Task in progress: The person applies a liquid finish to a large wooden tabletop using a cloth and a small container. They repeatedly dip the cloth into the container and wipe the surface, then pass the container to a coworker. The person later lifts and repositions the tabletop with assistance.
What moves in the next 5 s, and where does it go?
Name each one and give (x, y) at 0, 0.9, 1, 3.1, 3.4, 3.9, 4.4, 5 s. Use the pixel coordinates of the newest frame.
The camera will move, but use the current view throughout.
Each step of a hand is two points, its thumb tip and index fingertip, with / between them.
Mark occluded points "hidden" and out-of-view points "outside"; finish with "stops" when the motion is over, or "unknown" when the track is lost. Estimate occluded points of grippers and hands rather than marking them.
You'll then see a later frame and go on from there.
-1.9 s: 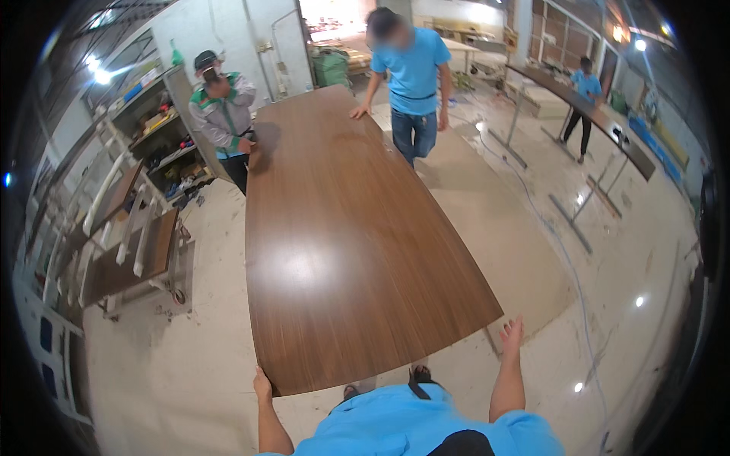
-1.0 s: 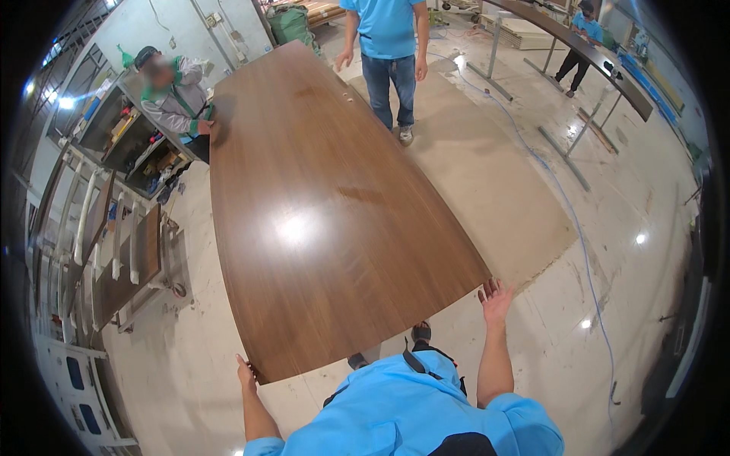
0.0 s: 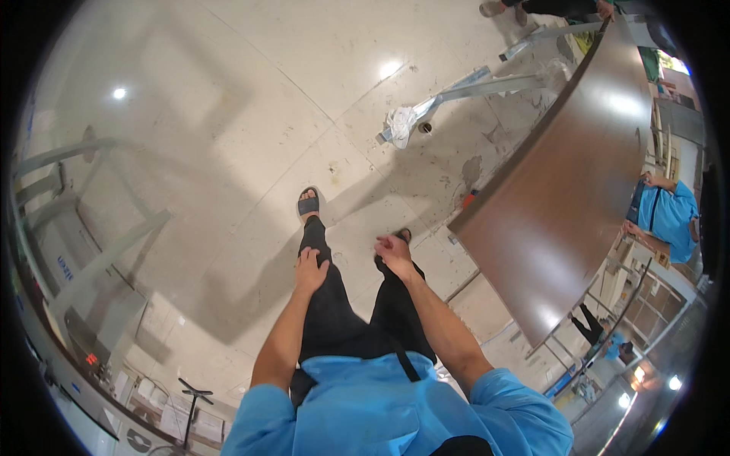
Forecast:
small dark jar: (424, 128) (425, 130) (425, 130) (551, 415) (571, 397) (599, 355) (629, 302) (649, 246)
white cloth: (400, 125) (400, 125) (400, 125) (541, 377) (559, 366) (598, 329) (624, 276) (639, 221)
thin white swab stick: hidden hidden hidden (531, 401) (552, 385) (594, 352) (625, 300) (645, 246)
left hand: (325, 261)/(316, 250) (302, 217)/(298, 207) (303, 208)/(300, 197) (523, 396)/(538, 389) (545, 384)/(558, 376) (587, 349)/(596, 340) (617, 300)/(624, 290) (637, 244)/(642, 234)
right hand: (378, 245)/(380, 240) (425, 134)/(436, 128) (424, 135)/(435, 130) (529, 405)/(533, 402) (551, 387)/(552, 386) (594, 355)/(594, 354) (626, 302)/(626, 301) (645, 247)/(647, 245)

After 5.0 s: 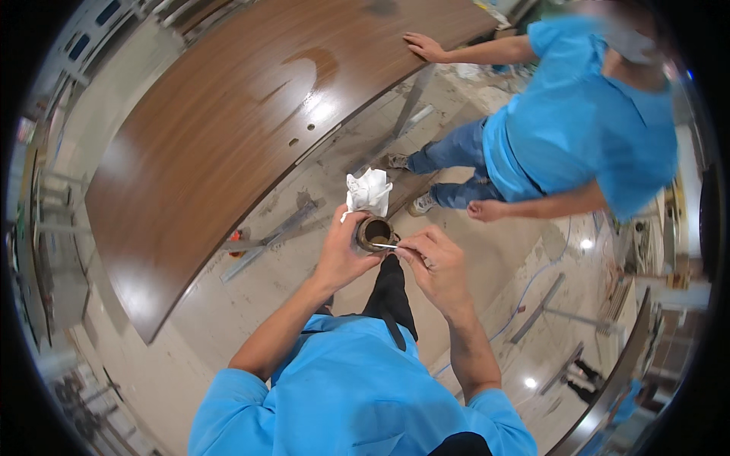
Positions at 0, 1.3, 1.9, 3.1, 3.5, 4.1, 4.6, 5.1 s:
small dark jar: (375, 235) (396, 140) (396, 142) (398, 128) (391, 129) (404, 127) (365, 111) (365, 111)
white cloth: (367, 192) (375, 114) (379, 112) (388, 100) (385, 100) (381, 110) (386, 105) (352, 130)
thin white swab stick: (387, 246) (413, 176) (394, 175) (388, 150) (380, 136) (404, 123) (364, 101) (364, 101)
left hand: (381, 251)/(369, 216) (404, 168)/(383, 136) (401, 167)/(384, 136) (406, 150)/(391, 122) (400, 150)/(387, 116) (400, 146)/(385, 117) (373, 124)/(367, 114) (261, 229)/(257, 224)
right hand: (400, 250)/(404, 243) (430, 146)/(432, 137) (422, 147)/(426, 141) (412, 129)/(417, 123) (409, 117)/(415, 109) (416, 102)/(423, 97) (427, 174)/(429, 168) (419, 256)/(432, 260)

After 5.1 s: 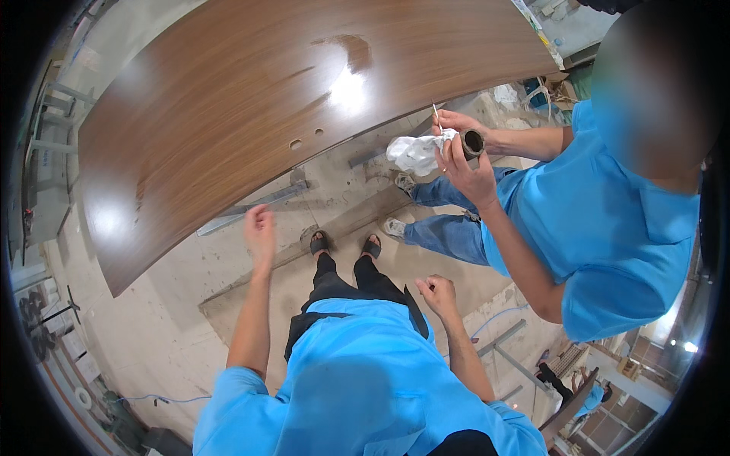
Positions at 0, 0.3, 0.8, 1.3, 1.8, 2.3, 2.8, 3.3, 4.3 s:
left hand: (268, 213)/(265, 206) (194, 203)/(189, 197) (209, 171)/(203, 167) (208, 168)/(202, 164) (208, 168)/(202, 164) (209, 169)/(203, 165) (210, 169)/(203, 165) (210, 170)/(204, 167) (270, 212)/(268, 212)
right hand: (417, 282)/(426, 289) (388, 289)/(395, 293) (374, 293)/(380, 297) (373, 289)/(379, 294) (373, 289)/(378, 293) (375, 289)/(379, 293) (376, 287)/(381, 292) (381, 287)/(385, 290) (377, 303)/(374, 309)

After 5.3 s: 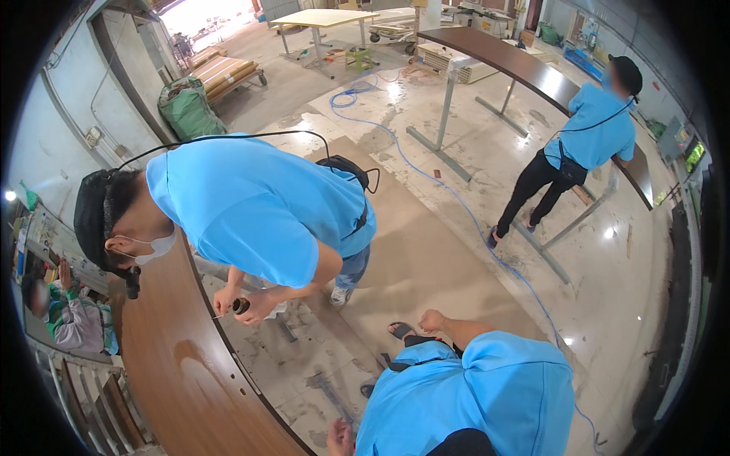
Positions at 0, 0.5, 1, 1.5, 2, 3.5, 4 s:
left hand: (344, 422)/(335, 417) (364, 429)/(352, 422) (367, 430)/(351, 420) (399, 443)/(376, 424) (406, 441)/(379, 424) stops

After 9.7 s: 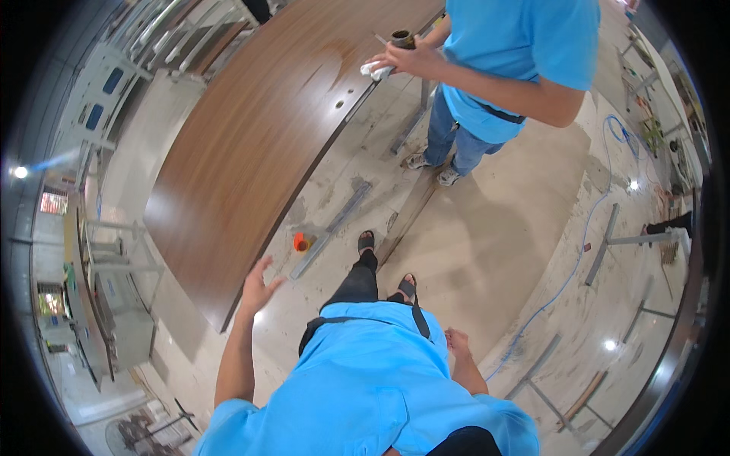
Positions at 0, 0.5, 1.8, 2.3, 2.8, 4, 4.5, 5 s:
left hand: (288, 284)/(274, 259) (303, 320)/(299, 316) (255, 245)/(244, 224) (239, 257)/(230, 245) (256, 284)/(259, 280) (273, 344)/(282, 340) (327, 387)/(331, 381) (380, 410)/(378, 408)
right hand: (449, 325)/(445, 329) (458, 298)/(454, 302) (403, 318)/(402, 323) (412, 335)/(410, 339) (392, 361)/(389, 363) (307, 404)/(303, 402) (316, 427)/(313, 424) outside

